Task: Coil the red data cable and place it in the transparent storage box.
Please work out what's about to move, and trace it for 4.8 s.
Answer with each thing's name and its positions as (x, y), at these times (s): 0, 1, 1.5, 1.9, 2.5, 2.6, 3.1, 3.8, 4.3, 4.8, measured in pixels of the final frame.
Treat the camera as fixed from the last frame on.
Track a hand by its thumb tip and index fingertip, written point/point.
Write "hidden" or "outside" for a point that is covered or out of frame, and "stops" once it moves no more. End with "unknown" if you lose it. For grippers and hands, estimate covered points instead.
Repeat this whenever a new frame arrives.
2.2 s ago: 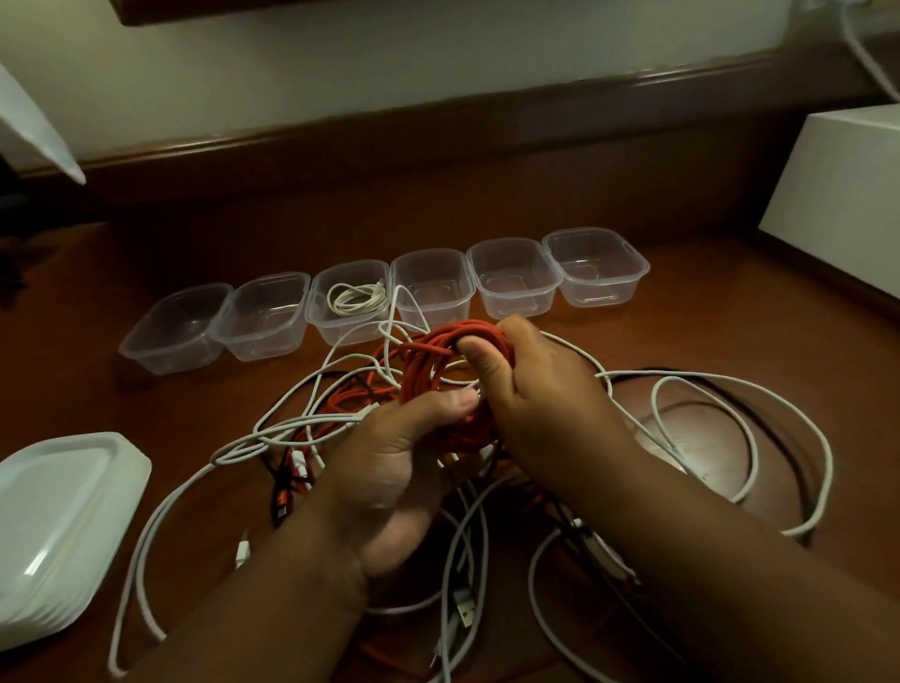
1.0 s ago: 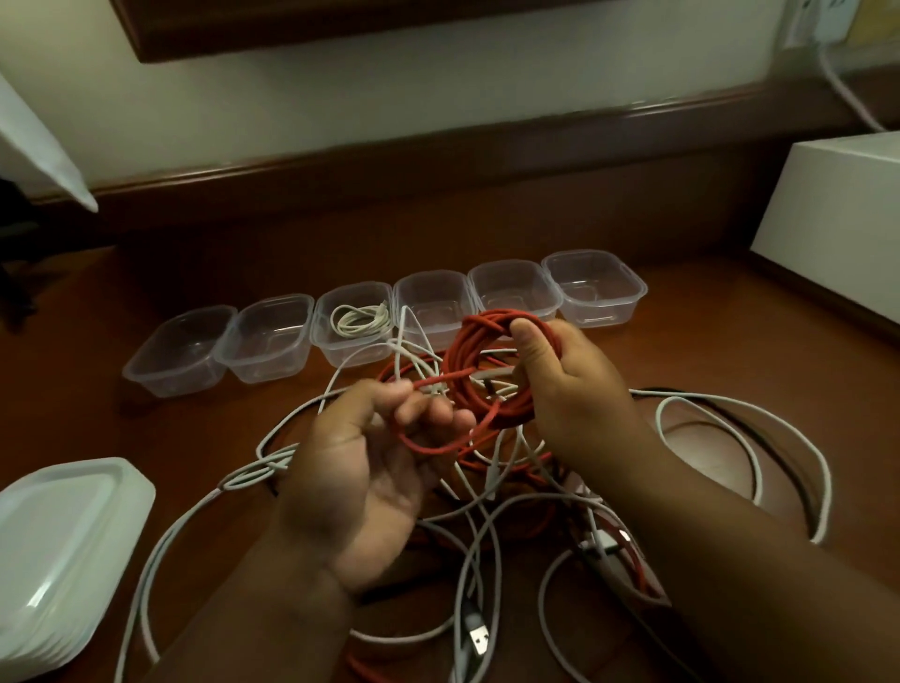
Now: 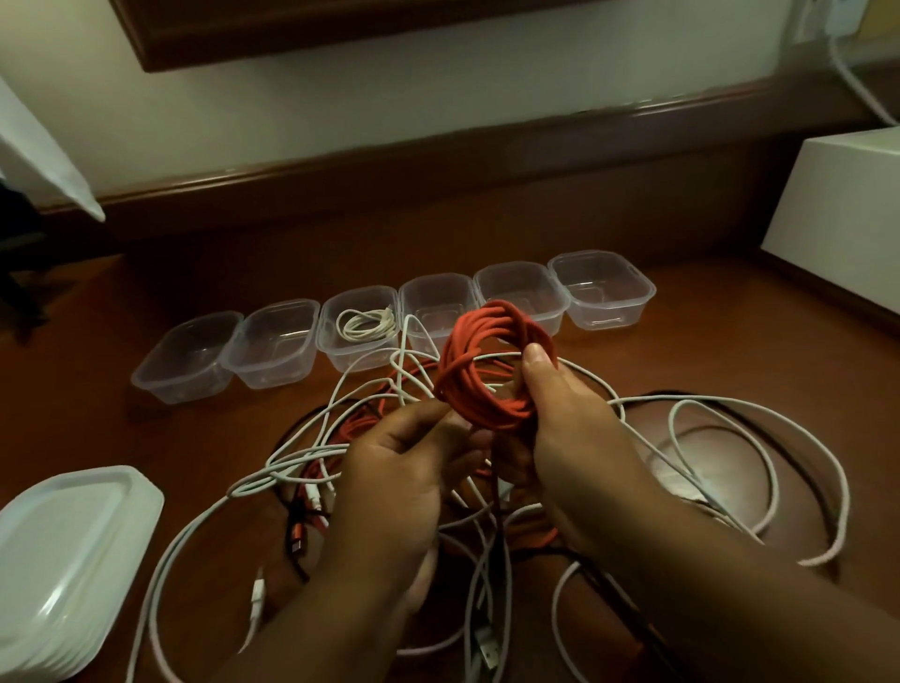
red data cable: (492, 366) (459, 398) (477, 382) (485, 375) (489, 368) (486, 374) (503, 354) (494, 363) (491, 369) (466, 406)
left hand: (477, 420)/(497, 406) (475, 418)/(485, 387) (473, 389)/(480, 393) (486, 427)/(489, 395) (369, 368)/(369, 361) (353, 361)/(351, 354) (365, 362)/(374, 359) (426, 389)/(416, 381) (481, 420)/(465, 384) (449, 375)/(430, 355)
right hand: (526, 344)/(484, 369) (475, 377)/(460, 376) (490, 354)/(470, 361) (497, 356)/(484, 411) (513, 344)/(492, 379) (510, 343)/(486, 381) (531, 330)/(498, 349) (521, 338)/(497, 369) (515, 342)/(480, 357) (462, 382)/(454, 381)

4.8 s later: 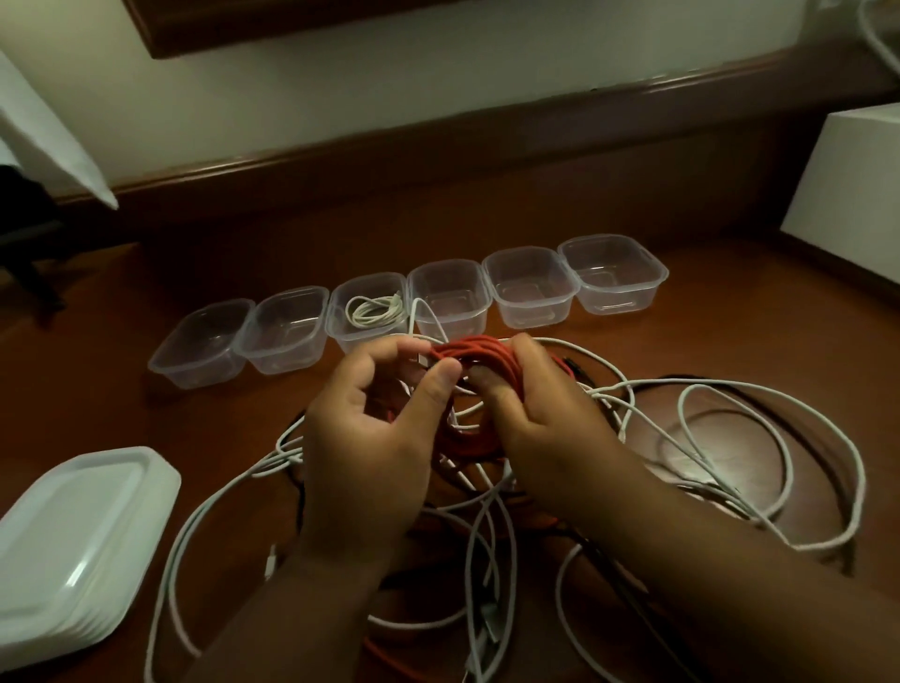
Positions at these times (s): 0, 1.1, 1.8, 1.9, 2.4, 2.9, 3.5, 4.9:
red data cable: (472, 387) (496, 344) (474, 358) (476, 357) (510, 353) (503, 346) (484, 348) (472, 361)
left hand: (455, 356)/(436, 336) (465, 373)/(494, 387) (407, 350)/(459, 372) (409, 346)/(456, 365) (491, 395)/(489, 407) (487, 406)/(479, 399) (458, 377)/(480, 370) (466, 402)/(469, 360)
right hand: (469, 364)/(461, 364) (528, 315)/(495, 326) (488, 351)/(470, 345) (493, 349)/(474, 355) (528, 339)/(503, 346) (523, 337)/(492, 340) (492, 358)/(469, 351) (490, 348)/(471, 339)

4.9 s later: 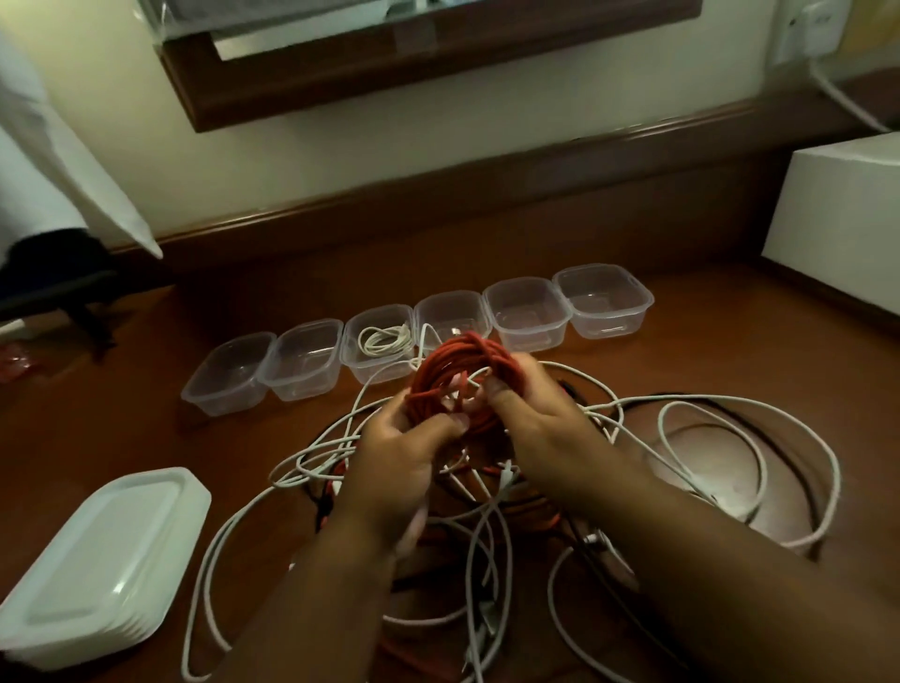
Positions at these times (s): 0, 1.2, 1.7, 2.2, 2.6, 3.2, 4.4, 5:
red data cable: (465, 383) (456, 424) (461, 431) (456, 436) (462, 428) (462, 436) (489, 445) (485, 440)
left hand: (462, 419)/(463, 383) (458, 404)/(448, 377) (462, 411)/(456, 381) (464, 418)/(453, 395) (470, 403)/(459, 380) (475, 428)/(472, 371) (457, 420)/(456, 418) (434, 407)/(432, 417)
right hand: (480, 371)/(464, 364) (462, 402)/(452, 395) (458, 396)/(452, 413) (452, 398)/(454, 405) (468, 383)/(460, 385) (466, 378)/(457, 405) (463, 425)/(460, 402) (480, 426)/(460, 394)

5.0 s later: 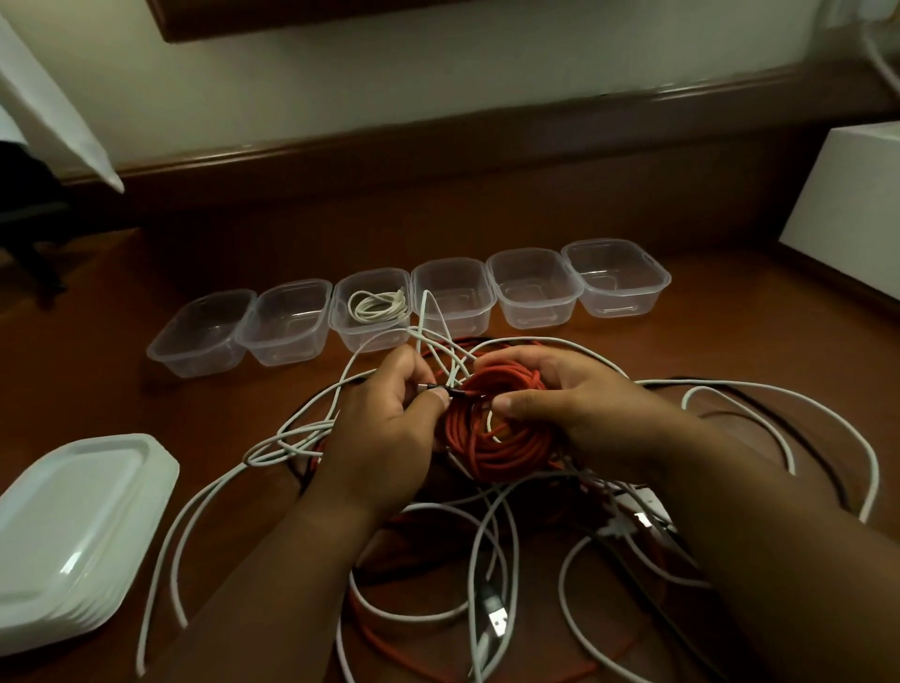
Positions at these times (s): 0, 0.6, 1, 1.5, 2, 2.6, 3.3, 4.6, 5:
red data cable: (498, 421) (508, 422) (508, 421) (502, 429) (497, 427) (496, 412) (388, 422) (235, 369) (294, 306)
left hand: (442, 381)/(440, 393) (469, 379)/(480, 370) (470, 398)/(464, 361) (457, 394)/(474, 388) (461, 387)/(458, 368) (466, 379)/(468, 375) (297, 362)/(346, 364) (220, 297)/(234, 318) (254, 300)/(266, 307)
right hand: (493, 406)/(470, 369) (471, 399)/(475, 373) (481, 378)/(475, 364) (478, 392)/(466, 379) (476, 403)/(463, 373) (483, 379)/(473, 354) (370, 405)/(370, 351) (255, 351)/(241, 353) (313, 282)/(302, 295)

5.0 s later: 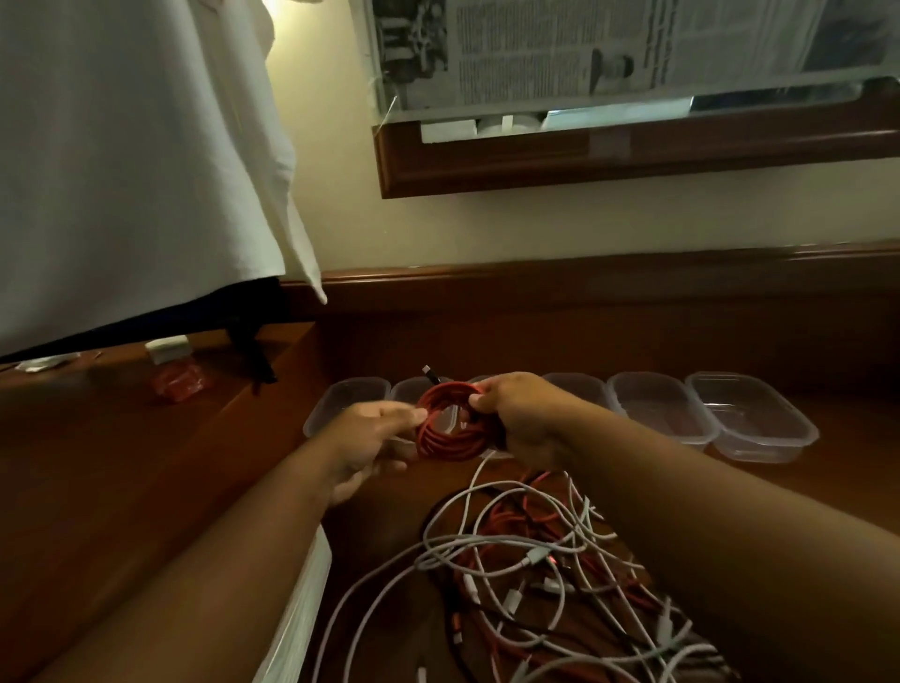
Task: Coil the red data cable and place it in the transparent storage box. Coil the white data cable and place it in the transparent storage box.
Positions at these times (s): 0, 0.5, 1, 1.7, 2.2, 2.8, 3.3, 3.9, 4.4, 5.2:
red data cable: (454, 420) (486, 391) (508, 414) (515, 411) (518, 409) (520, 409) (520, 412) (515, 418) (517, 420) (532, 451)
left hand: (424, 412)/(432, 418) (456, 388)/(461, 392) (490, 402)/(474, 416) (503, 406)/(502, 389) (503, 422)/(511, 396) (525, 423)/(513, 374) (527, 426)/(505, 381) (498, 417)/(494, 407) (498, 415)/(492, 419) (518, 474)/(514, 498)
right hand: (473, 400)/(458, 408) (517, 511)/(518, 472) (531, 528)/(533, 480) (531, 531)/(531, 482) (531, 532)/(531, 482) (530, 532)/(530, 482) (530, 532)/(530, 481) (530, 532)/(530, 481) (529, 531)/(529, 480) (558, 502)/(540, 495)

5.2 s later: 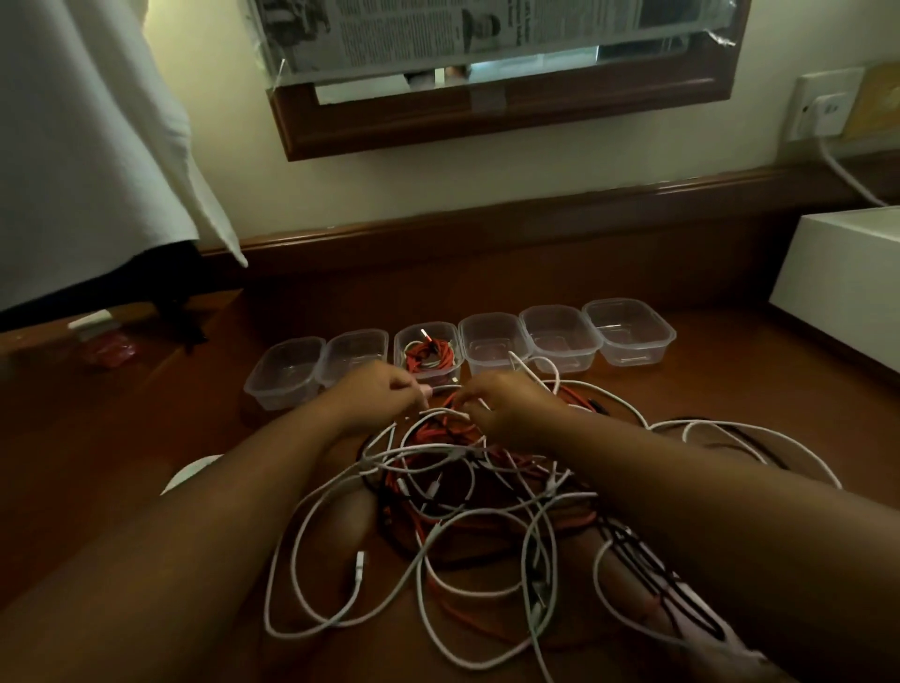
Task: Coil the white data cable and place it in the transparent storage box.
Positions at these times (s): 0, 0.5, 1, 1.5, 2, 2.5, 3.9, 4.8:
white data cable: (443, 404) (439, 385) (459, 351) (444, 276) (502, 285) (440, 364) (477, 350) (509, 285)
left hand: (429, 388)/(427, 409) (402, 361)/(417, 389) (436, 288)/(465, 302) (445, 390)/(445, 389) (449, 409)/(447, 473) (395, 294)/(422, 339) (468, 271)/(451, 276) (498, 340)/(522, 347)
right hand: (462, 405)/(450, 404) (456, 422)/(445, 405) (444, 415)/(453, 390) (508, 241)/(492, 254) (601, 230)/(579, 240) (441, 361)/(445, 390) (452, 371)/(461, 373) (536, 244)/(513, 261)

